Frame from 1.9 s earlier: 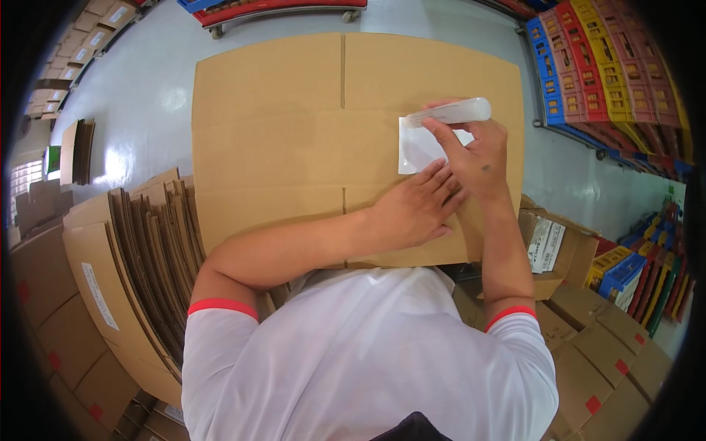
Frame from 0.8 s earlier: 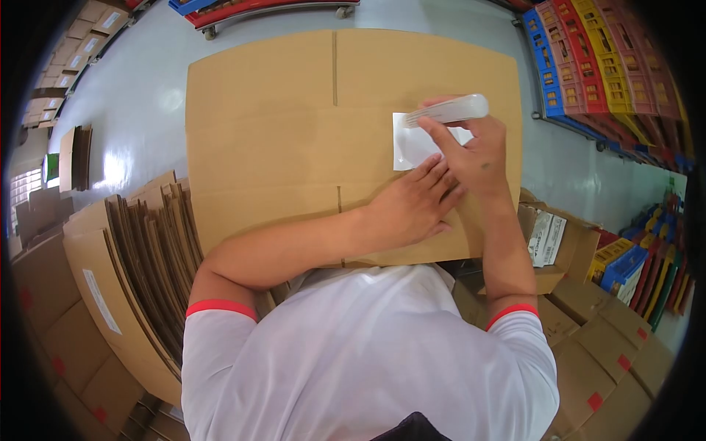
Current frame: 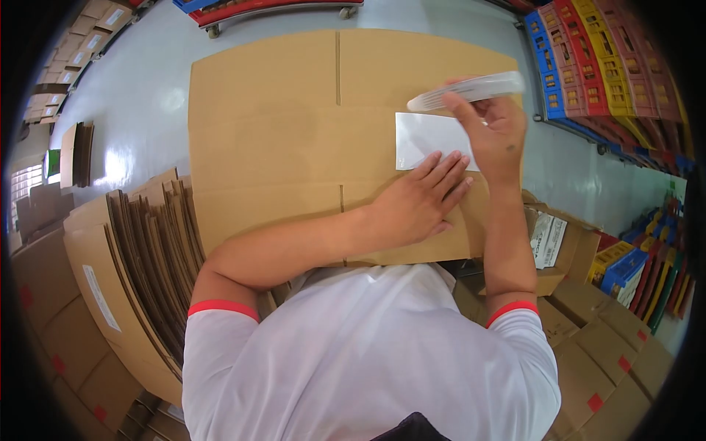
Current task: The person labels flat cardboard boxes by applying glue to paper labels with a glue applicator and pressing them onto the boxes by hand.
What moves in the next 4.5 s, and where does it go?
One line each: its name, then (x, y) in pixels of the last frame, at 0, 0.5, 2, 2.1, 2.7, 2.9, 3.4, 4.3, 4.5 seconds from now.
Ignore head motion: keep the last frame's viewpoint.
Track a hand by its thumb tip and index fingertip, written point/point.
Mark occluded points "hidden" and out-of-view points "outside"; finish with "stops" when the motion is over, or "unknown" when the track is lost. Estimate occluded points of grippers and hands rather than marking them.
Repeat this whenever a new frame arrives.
translucent glue applicator: (466, 92) (444, 96) (528, 160) (530, 162) (517, 142) (471, 138) (493, 148) (531, 164) (559, 176)
white paper biscuit label: (441, 141) (438, 140) (449, 139) (449, 139) (450, 142) (443, 143) (448, 142) (450, 136) (465, 131)
left hand: (453, 224)/(467, 180) (450, 220)/(458, 175) (450, 181)/(452, 153) (446, 171)/(448, 152) (425, 134)/(440, 123) (419, 133)/(442, 124) (424, 140)/(440, 129) (467, 173)/(474, 145) (457, 151)/(462, 124)
right hand: (439, 102)/(444, 88) (424, 109)/(427, 94) (514, 160)/(517, 154) (515, 163)/(519, 156) (504, 141)/(508, 126) (449, 147)/(455, 129) (473, 154)/(478, 145) (511, 164)/(519, 158) (540, 166)/(545, 153)

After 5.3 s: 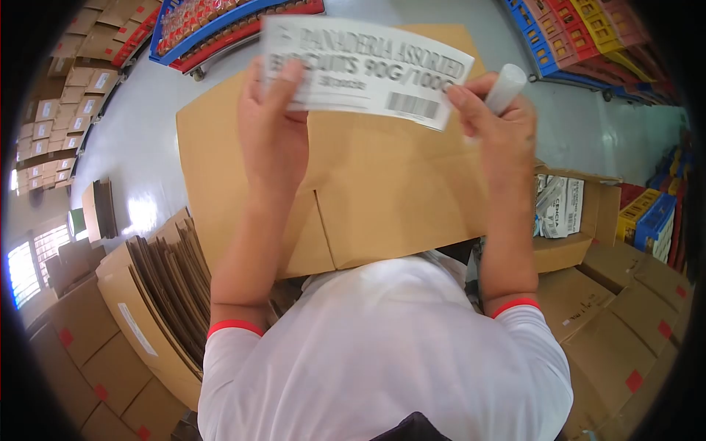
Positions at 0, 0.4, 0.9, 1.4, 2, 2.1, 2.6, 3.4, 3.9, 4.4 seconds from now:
translucent glue applicator: (496, 100) (484, 108) (476, 108) (483, 97) (383, 116) (368, 120) (448, 123) (507, 133) (513, 119) (506, 122)
white paper biscuit label: (367, 67) (419, 124) (419, 128) (415, 128) (415, 128) (415, 128) (415, 128) (415, 128) (411, 122) (322, 147)
flat cardboard box: (329, 150) (329, 150) (329, 150) (329, 150) (329, 150) (329, 150) (329, 150) (329, 150) (308, 152) (197, 230)
left hand: (297, 65)/(299, 49) (372, 137)/(370, 123) (376, 140)/(361, 135) (370, 160)/(372, 121) (327, 118)/(315, 80) (336, 130)/(334, 90) (364, 188)/(372, 146) (439, 238)/(459, 189) (189, 197)/(183, 198) (105, 298)/(89, 282)
right hand: (455, 85)/(460, 93) (469, 116)/(475, 113) (463, 119)/(470, 116) (476, 102)/(486, 80) (344, 158)/(348, 148) (376, 129)/(379, 117) (446, 131)/(456, 119) (514, 116)/(516, 105) (522, 103)/(523, 90) (521, 103)/(495, 71)

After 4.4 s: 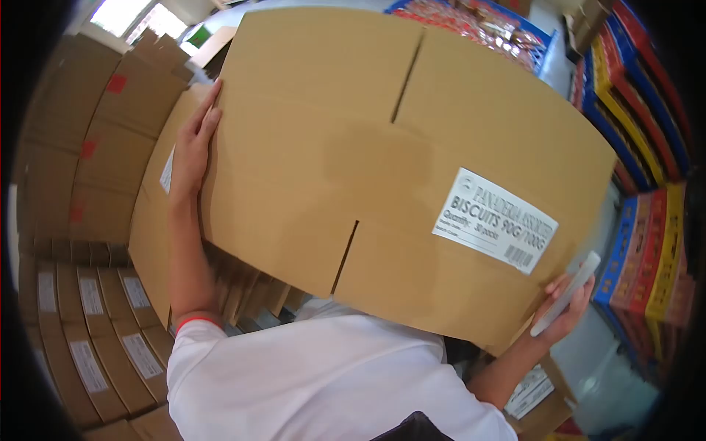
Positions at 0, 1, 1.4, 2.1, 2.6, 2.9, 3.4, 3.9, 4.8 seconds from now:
translucent glue applicator: (566, 294) (562, 342) (581, 326) (535, 269) (532, 272) (533, 276) (552, 309) (580, 379) (531, 359)
white paper biscuit label: (496, 220) (545, 274) (541, 221) (205, 136) stops
flat cardboard box: (377, 172) (488, 201) (442, 153) (197, 175) (196, 161) stops
flat cardboard box: hidden (440, 190) (440, 190) (440, 190) (440, 190) (440, 190) (457, 204) (434, 202) (437, 198)
left hand: (223, 109)/(219, 83) (365, 131)/(380, 132) (244, 84)/(257, 55) (135, 255)/(136, 248) (295, 198)/(332, 144) (284, 109)/(295, 71) (369, 137)/(364, 118) (369, 136)/(362, 106) (467, 177)/(480, 154)
right hand: (582, 290)/(584, 264) (572, 336)/(582, 329) (596, 328)/(602, 302) (550, 256)/(545, 243) (546, 259)/(544, 248) (544, 265)/(544, 254) (567, 298)/(564, 289) (591, 372)/(599, 366) (526, 354)/(529, 361)

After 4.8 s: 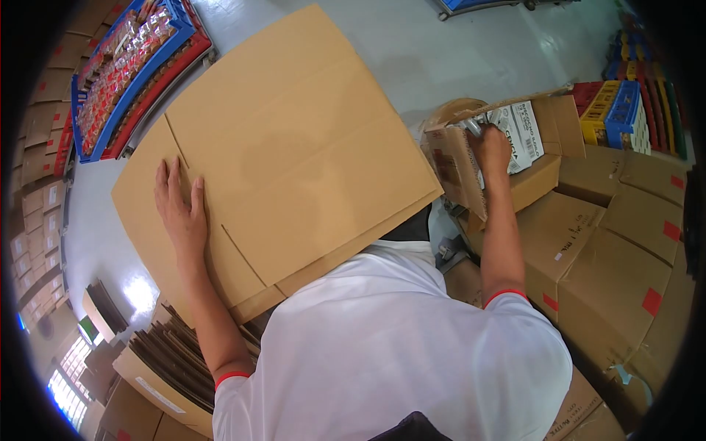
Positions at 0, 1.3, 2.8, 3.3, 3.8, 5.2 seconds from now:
translucent glue applicator: (477, 129) (472, 151) (262, 117) (227, 155) (226, 149) (342, 43)
white paper biscuit label: hidden (434, 109) (267, 140) (265, 141) (262, 142) (272, 139)
left hand: (197, 179)/(177, 157) (271, 187)/(243, 144) (332, 201)/(308, 150) (330, 203)/(309, 169) (330, 202)/(306, 158) (326, 180)/(302, 143)
right hand: (466, 134)/(478, 132) (452, 131)/(451, 126) (249, 129)/(250, 113) (227, 182)/(227, 168) (223, 171)/(231, 158) (321, 48)/(328, 42)

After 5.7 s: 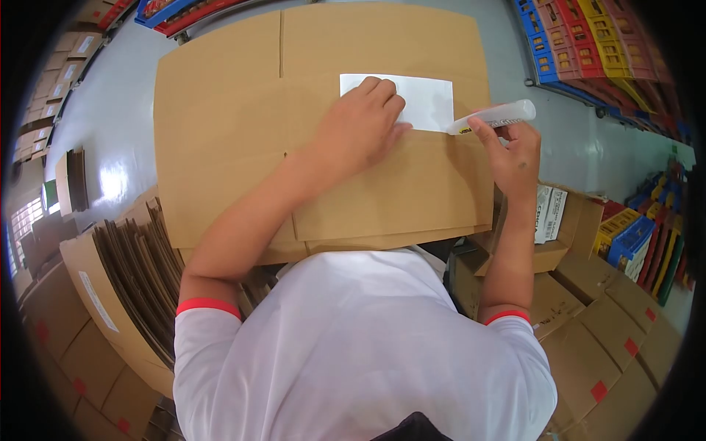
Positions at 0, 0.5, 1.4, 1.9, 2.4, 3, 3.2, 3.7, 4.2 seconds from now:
translucent glue applicator: (492, 117) (452, 93) (498, 117) (492, 119) (470, 99) (497, 88) (498, 94) (472, 98) (495, 87)
white paper biscuit label: (398, 104) (397, 104) (399, 104) (399, 103) (330, 26) (366, 44) (405, 91) (408, 105) (408, 106)
left hand: (399, 129)/(402, 105) (370, 103)/(373, 93) (370, 107)/(376, 95) (421, 126)/(414, 93) (313, 6)/outside (266, 7)/(277, 10) (349, 94)/(347, 78) (360, 105)/(346, 98) (353, 114)/(360, 73)
right hand: (472, 117)/(478, 113) (432, 94)/(435, 83) (478, 116)/(484, 113) (467, 121)/(472, 118) (440, 80)/(438, 78) (461, 71)/(459, 75) (473, 97)/(476, 98) (462, 106)/(470, 103) (489, 88)/(496, 75)

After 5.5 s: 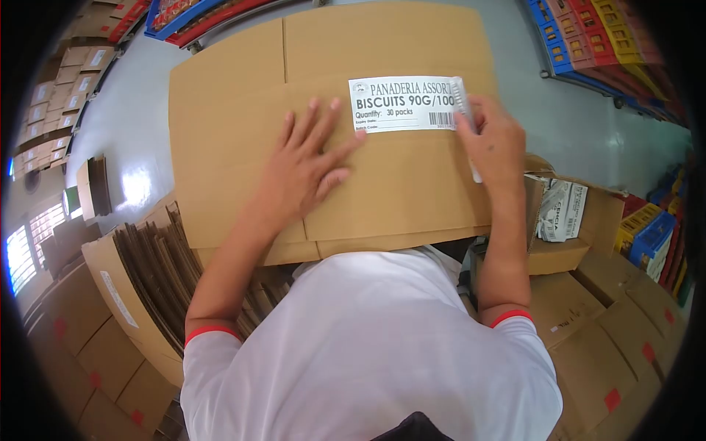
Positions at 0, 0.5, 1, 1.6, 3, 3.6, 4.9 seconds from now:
translucent glue applicator: (467, 125) (515, 120) (501, 120) (518, 116) (464, 120) (581, 207) (541, 187)
flat cardboard box: (320, 121) (320, 121) (311, 123) (177, 191) (132, 332) stops
white paper biscuit label: (407, 104) (407, 104) (406, 103) (326, 126) (118, 308) stops
left hand: (347, 169)/(359, 131) (474, 150)/(481, 93) (197, 141)/(166, 135) (65, 247)/(58, 238) (116, 204)/(89, 190) (184, 108)/(188, 116) (180, 114)/(186, 122)
right hand: (462, 119)/(468, 101) (524, 106)/(525, 96) (506, 105)/(511, 94) (540, 103)/(522, 70) (462, 94)/(452, 76) (572, 201)/(579, 201) (535, 191)/(547, 188)

